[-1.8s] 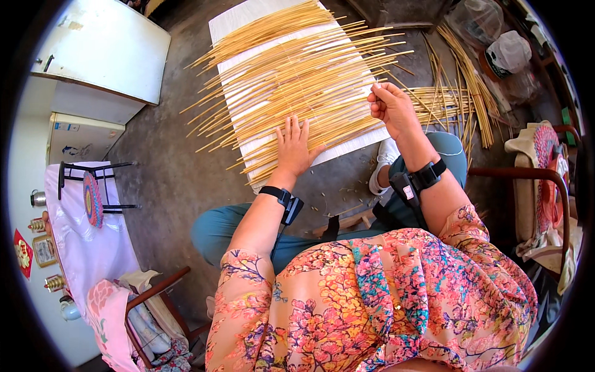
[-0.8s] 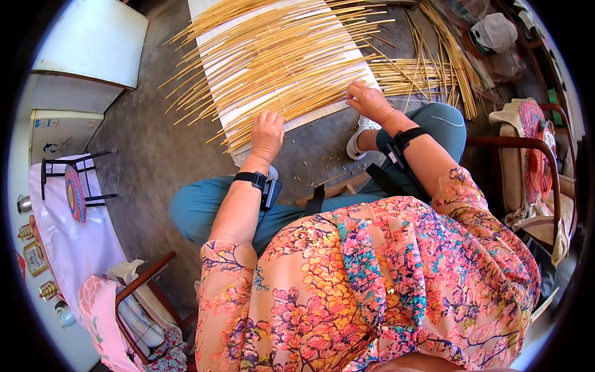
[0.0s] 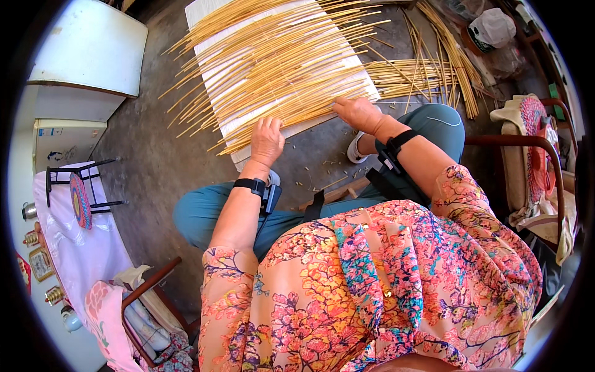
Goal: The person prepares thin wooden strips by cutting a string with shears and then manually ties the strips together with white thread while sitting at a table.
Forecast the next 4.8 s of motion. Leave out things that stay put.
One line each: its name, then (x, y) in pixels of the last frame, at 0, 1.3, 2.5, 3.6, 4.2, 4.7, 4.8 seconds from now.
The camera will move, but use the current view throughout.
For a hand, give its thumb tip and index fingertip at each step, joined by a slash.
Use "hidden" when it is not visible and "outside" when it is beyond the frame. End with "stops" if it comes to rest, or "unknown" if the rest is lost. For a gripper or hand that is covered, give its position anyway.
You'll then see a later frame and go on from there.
string-tied set of thin wooden strips: (277, 78) (278, 72) (275, 58) (278, 65) (268, 75) (280, 76) (278, 73)
white thread: (409, 96) (344, 29) (328, 21) (324, 22) (333, 24) (286, 47) (286, 52)
left hand: (279, 133)/(280, 125) (279, 113)/(283, 105) (260, 81)/(265, 74) (277, 93)/(273, 85) (244, 78)/(247, 69) (255, 80)/(249, 64) (254, 79)/(248, 63)
right hand: (342, 111)/(342, 110) (348, 9)/(352, 12) (327, 11)/(332, 14) (324, 12)/(327, 14) outside (294, 57)/(295, 56) (295, 63)/(292, 61)

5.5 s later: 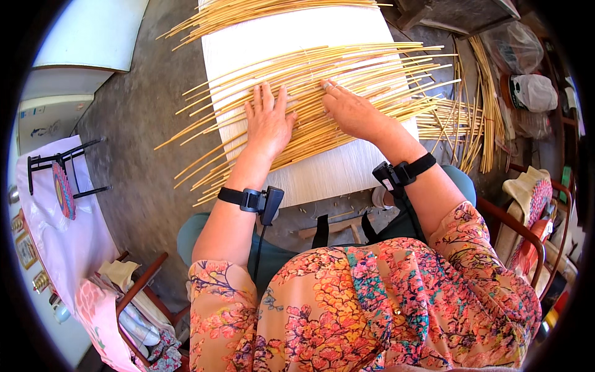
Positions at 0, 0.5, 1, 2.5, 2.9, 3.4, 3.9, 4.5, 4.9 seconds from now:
white thread: (324, 84) (328, 83) (328, 87) (341, 86) (340, 81) (337, 73) (329, 90) (324, 101) (318, 114)
left hand: (293, 113)/(282, 86) (289, 107)/(276, 79) (309, 127)/(302, 100) (319, 128)/(305, 100) (272, 96)/(269, 93) (288, 114)/(284, 108) stops
right hand: (336, 108)/(330, 101) (334, 109)/(333, 104) (336, 112)/(332, 103) (350, 108)/(342, 101) (345, 100)/(344, 94) (336, 81)/(338, 83) (326, 94)/(328, 98) (322, 103)/(323, 105) (320, 117)/(323, 120)

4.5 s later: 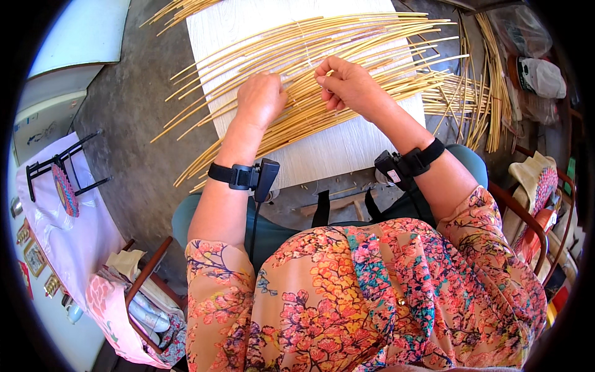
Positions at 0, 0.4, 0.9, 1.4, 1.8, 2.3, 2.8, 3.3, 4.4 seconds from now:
white thread: (321, 75) (315, 89) (310, 89) (307, 90) (306, 91) (302, 94) (302, 94) (303, 93) (299, 87)
left hand: (279, 93)/(277, 93) (278, 90)/(276, 88) (283, 89)/(281, 88) (286, 86)/(282, 83) stops
right hand: (318, 78)/(319, 80) (317, 92)/(320, 95) (317, 94)/(319, 98) (311, 94)/(314, 96) (309, 94)/(312, 96) (306, 98)/(308, 100) (310, 97)/(311, 101) (308, 97)/(310, 99) (308, 91)/(310, 95)

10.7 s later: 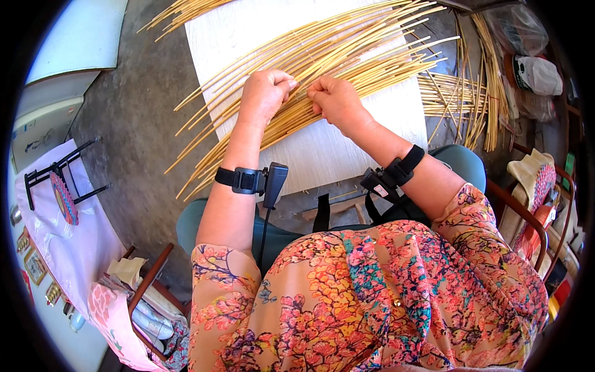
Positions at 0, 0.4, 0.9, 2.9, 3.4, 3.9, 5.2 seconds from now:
string-tied set of thin wooden strips: (305, 76) (306, 77) (305, 77) (308, 76) (310, 75) (307, 74) (310, 65)
white thread: (303, 88) (304, 89) (304, 89) (428, 40) (456, 78) (482, 129) (335, 77)
left hand: (293, 83)/(293, 85) (296, 87)/(297, 88) (300, 87)/(300, 89) (293, 76)/(290, 74) (293, 79)/(291, 79) (287, 77)/(287, 75) (282, 80)/(276, 60)

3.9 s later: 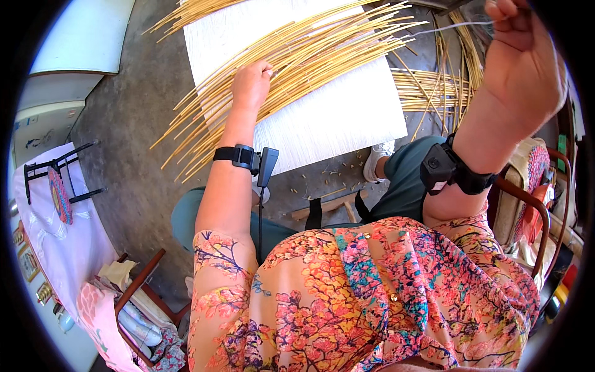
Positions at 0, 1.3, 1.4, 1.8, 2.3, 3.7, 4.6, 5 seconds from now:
white thread: (409, 36) (303, 52) (305, 52) (297, 58) (288, 59) (276, 68) (281, 67) (282, 66)
left hand: (271, 70)/(271, 69) (266, 72)/(261, 56) (267, 75)/(259, 59) (265, 71)/(260, 62) (258, 73)/(255, 63) (271, 68)/(274, 67) (278, 67)/(280, 67) (274, 67)/(275, 67)

